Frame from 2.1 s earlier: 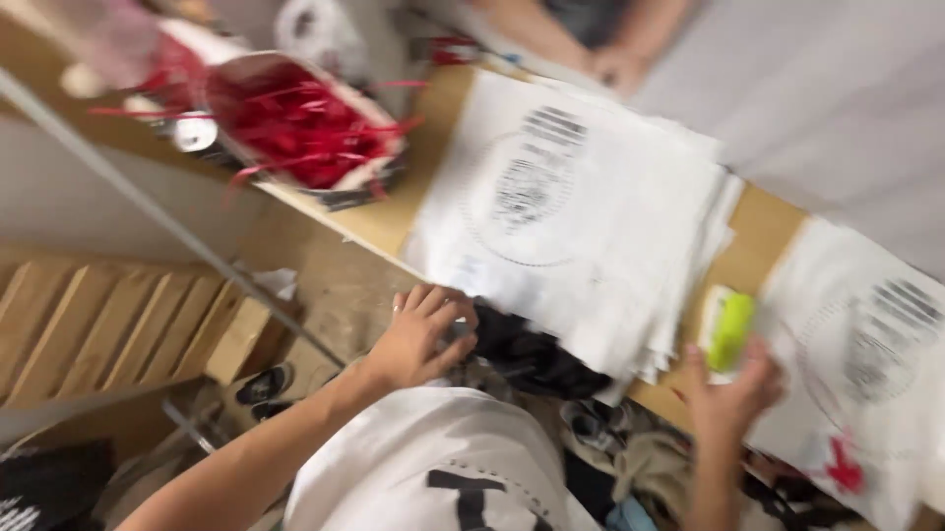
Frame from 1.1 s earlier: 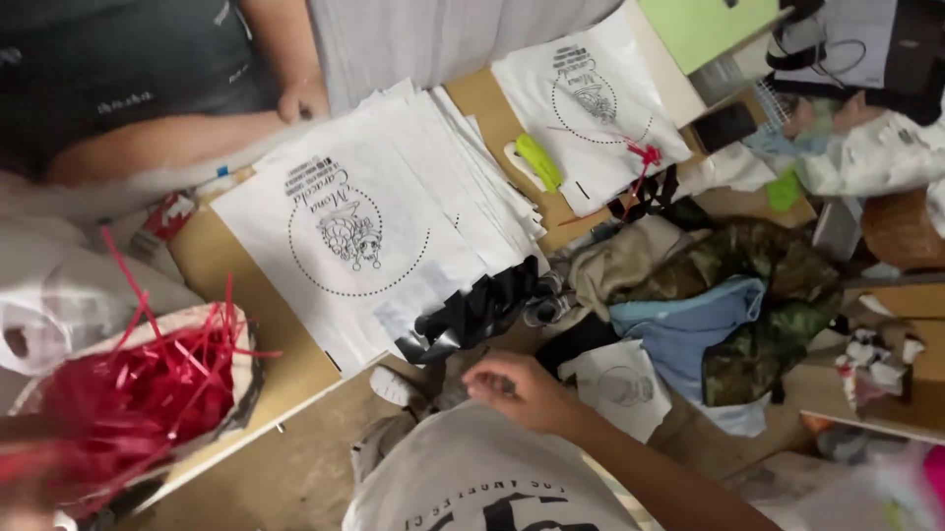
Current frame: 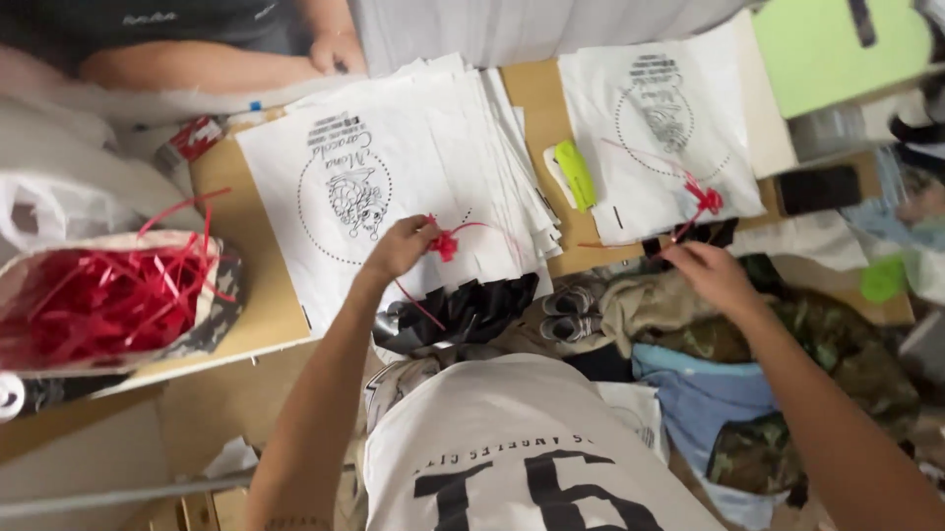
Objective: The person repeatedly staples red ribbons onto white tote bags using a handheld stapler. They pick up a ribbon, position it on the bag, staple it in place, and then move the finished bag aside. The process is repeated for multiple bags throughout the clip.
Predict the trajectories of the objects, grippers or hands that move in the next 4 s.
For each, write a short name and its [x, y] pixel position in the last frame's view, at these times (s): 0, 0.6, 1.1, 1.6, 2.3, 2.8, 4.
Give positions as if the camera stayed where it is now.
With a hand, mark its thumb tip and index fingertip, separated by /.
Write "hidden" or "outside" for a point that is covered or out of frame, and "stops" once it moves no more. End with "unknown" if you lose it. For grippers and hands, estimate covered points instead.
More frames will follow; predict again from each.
lime green stapler: [571, 174] [571, 174] [604, 190] [526, 252] [555, 239] [501, 259] [497, 245]
red ribbon bow: [443, 243] [407, 211] [407, 211] [407, 211] [407, 211] [407, 211] [418, 192]
white printed tote bag: [362, 214] [362, 214] [367, 193] [393, 192] [411, 190] [401, 183] [394, 187]
left hand: [445, 230]/[445, 233] [381, 280]/[374, 264] [422, 288]/[419, 272] [467, 262]/[466, 254] [470, 268]/[465, 261] [459, 246]/[459, 242] [423, 185]/[416, 165]
right hand: [662, 251]/[665, 254] [577, 184]/[598, 148] [592, 195]/[612, 173] [531, 262]/[523, 215] [555, 254]/[546, 221] [504, 273]/[494, 243] [490, 256]/[493, 225]

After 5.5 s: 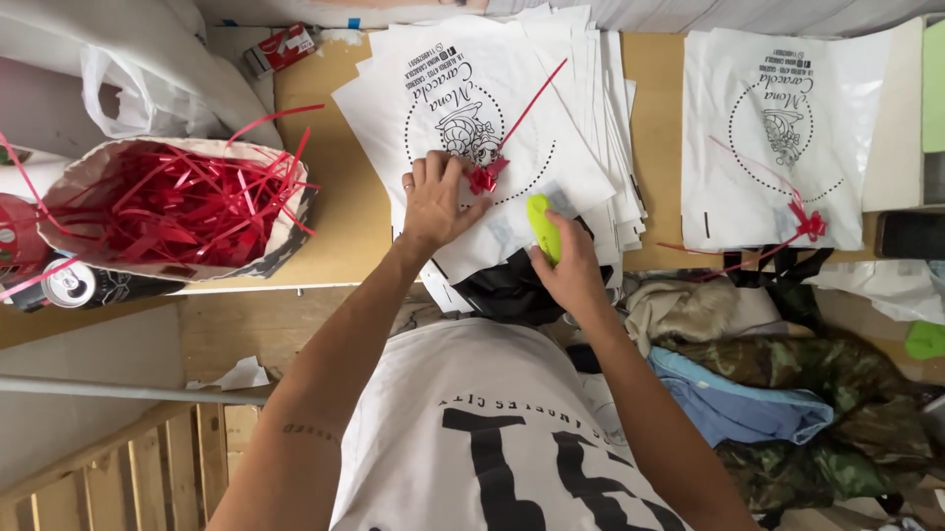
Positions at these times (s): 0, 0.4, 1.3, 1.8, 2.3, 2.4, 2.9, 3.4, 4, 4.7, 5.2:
red ribbon bow: [484, 176] [495, 180] [514, 165] [517, 158] [526, 165] [528, 171] [514, 192] [515, 192] [526, 210] [538, 201] [519, 193]
left hand: [487, 201]/[470, 174] [477, 200]/[475, 185] [485, 184]/[489, 191] [495, 175]/[485, 174] [513, 172]/[509, 166] [518, 176]/[515, 171] [507, 194]/[512, 185] [507, 204]/[507, 194] [517, 221]/[523, 210] [521, 226]/[528, 218] [501, 215]/[512, 192]
right hand: [533, 247]/[548, 210] [509, 205]/[520, 182] [521, 172]/[509, 156] [521, 170]/[524, 148] [525, 167]/[527, 157] [527, 173]/[527, 164] [500, 201]/[541, 167] [520, 222]/[538, 189] [523, 232]/[534, 211] [517, 219]/[528, 215] [507, 225]/[526, 218]

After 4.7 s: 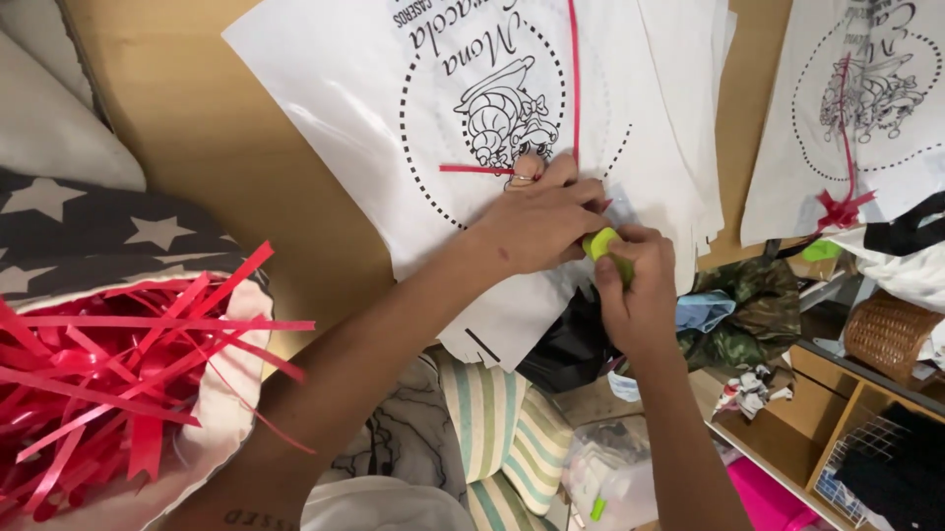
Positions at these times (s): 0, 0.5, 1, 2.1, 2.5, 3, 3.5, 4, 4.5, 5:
lime green stapler: [608, 254] [597, 246] [622, 313] [788, 143] stops
red ribbon bow: [602, 207] [596, 212] [601, 251] [625, 298] [904, 319] outside outside outside [838, 197] [874, 199]
white printed tote bag: [505, 130] [509, 122] [527, 143] [550, 186] [742, 269] outside outside outside [889, 111] [855, 119]
white tote bag with red bow: [881, 96] [881, 96] [881, 96] [881, 96] [920, 91] [905, 99] [915, 154] [940, 138] [849, 143] hidden
left hand: [583, 248]/[592, 235] [568, 245]/[586, 212] [569, 269]/[584, 237] [632, 409]/[613, 379] [922, 463]/[923, 402] outside outside outside [847, 290]/[856, 258] [868, 230]/[849, 183]
right hand: [602, 259]/[613, 249] [577, 258]/[600, 245] [616, 337]/[654, 313] [873, 187]/[930, 159] outside outside outside [936, 245]/[943, 256] [852, 256]/[837, 246] [891, 247]/[897, 236]

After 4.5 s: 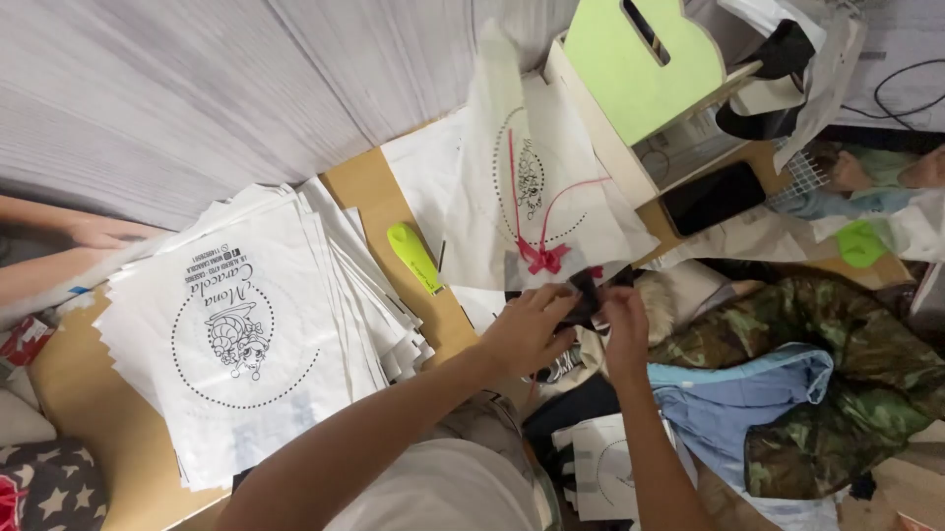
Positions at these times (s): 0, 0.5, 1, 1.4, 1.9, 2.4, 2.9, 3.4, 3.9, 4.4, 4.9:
white printed tote bag: [532, 184] [519, 199] [504, 200] [501, 197] [498, 201] [487, 191] [497, 195] stops
left hand: [577, 335]/[580, 302] [523, 284]/[509, 253] [561, 333]/[571, 298] [579, 365]/[597, 307] [556, 337]/[573, 304] [559, 329]/[558, 301] [593, 340]/[590, 296] [562, 356]/[565, 302] [247, 400]/[207, 372] [244, 408]/[235, 418] [210, 462]/[227, 448]
right hand: [611, 295]/[606, 290] [601, 279]/[608, 266] [628, 272]/[658, 289] [608, 299]/[592, 292] [624, 294]/[596, 279] [628, 283]/[614, 274] [638, 244]/[617, 238] [627, 254]/[645, 260] [445, 367]/[446, 346] [346, 353]/[396, 317] [345, 359]/[389, 326]

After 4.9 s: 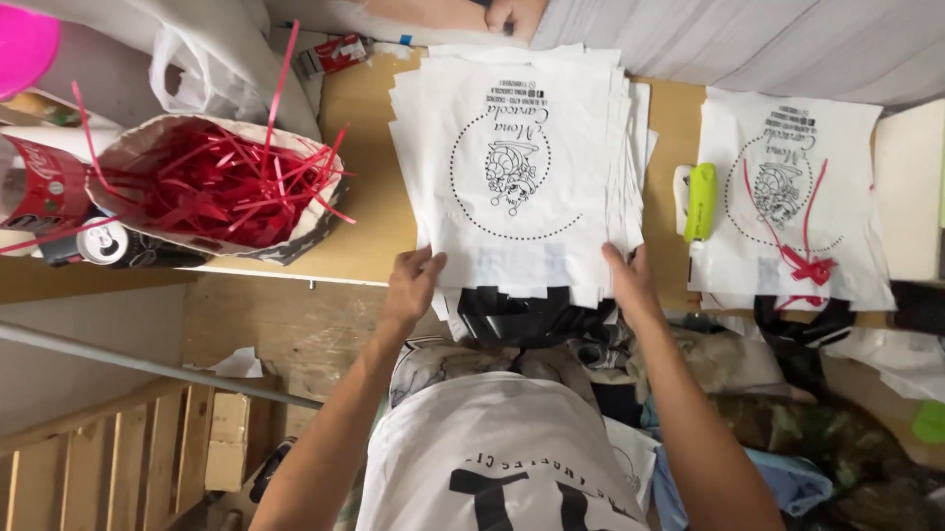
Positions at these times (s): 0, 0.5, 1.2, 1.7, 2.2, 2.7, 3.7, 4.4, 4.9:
red ribbon bow: hidden hidden hidden hidden [299, 157] [523, 318] [543, 205] stops
left hand: [442, 253]/[429, 251] [427, 255]/[411, 258] [286, 211]/[286, 210] [235, 101]/[242, 108] [228, 229]/[250, 230] [486, 368]/[488, 354] [433, 298]/[421, 290] [486, 285]/[491, 263] [505, 270]/[508, 262]
right hand: [607, 244]/[636, 241] [560, 251]/[608, 237] [594, 317]/[574, 324] [533, 373]/[523, 375] [515, 357]/[500, 350] [527, 308]/[523, 296] [647, 247]/[672, 219] [677, 223]/[706, 202] [685, 229]/[719, 212]

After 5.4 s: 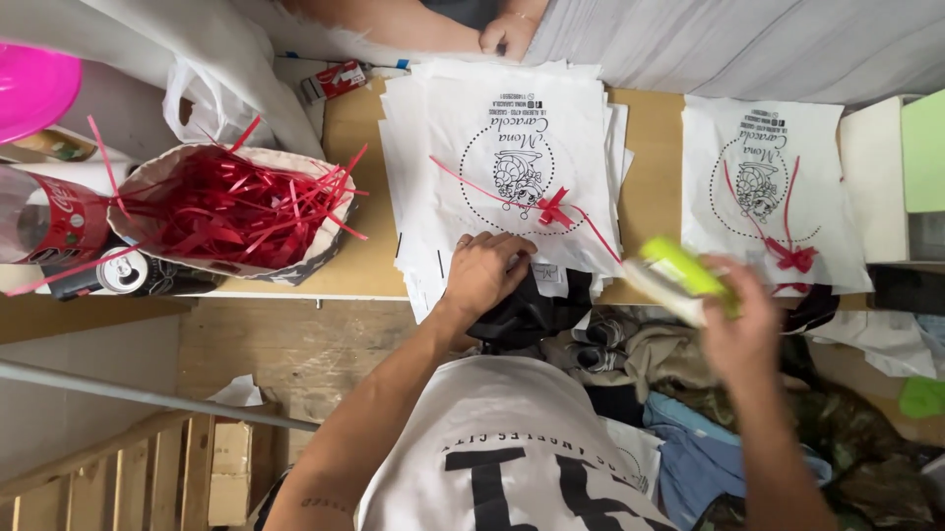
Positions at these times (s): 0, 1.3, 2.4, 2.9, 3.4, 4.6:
lime green stapler: [684, 277] [576, 281] [567, 274] [554, 268] [555, 265] [553, 259]
red ribbon bow: [552, 209] [564, 214] [491, 191] [502, 159] [532, 234] [534, 244]
left hand: [524, 260]/[531, 251] [566, 228]/[580, 187] [454, 205]/[421, 199] [498, 170]/[509, 153] [533, 223]/[537, 219] [539, 243]/[544, 232]
right hand: [711, 299]/[706, 262] [564, 300]/[587, 258] [546, 299]/[576, 271] [544, 284]/[565, 270] [549, 281]/[570, 252] [542, 265]/[572, 252]

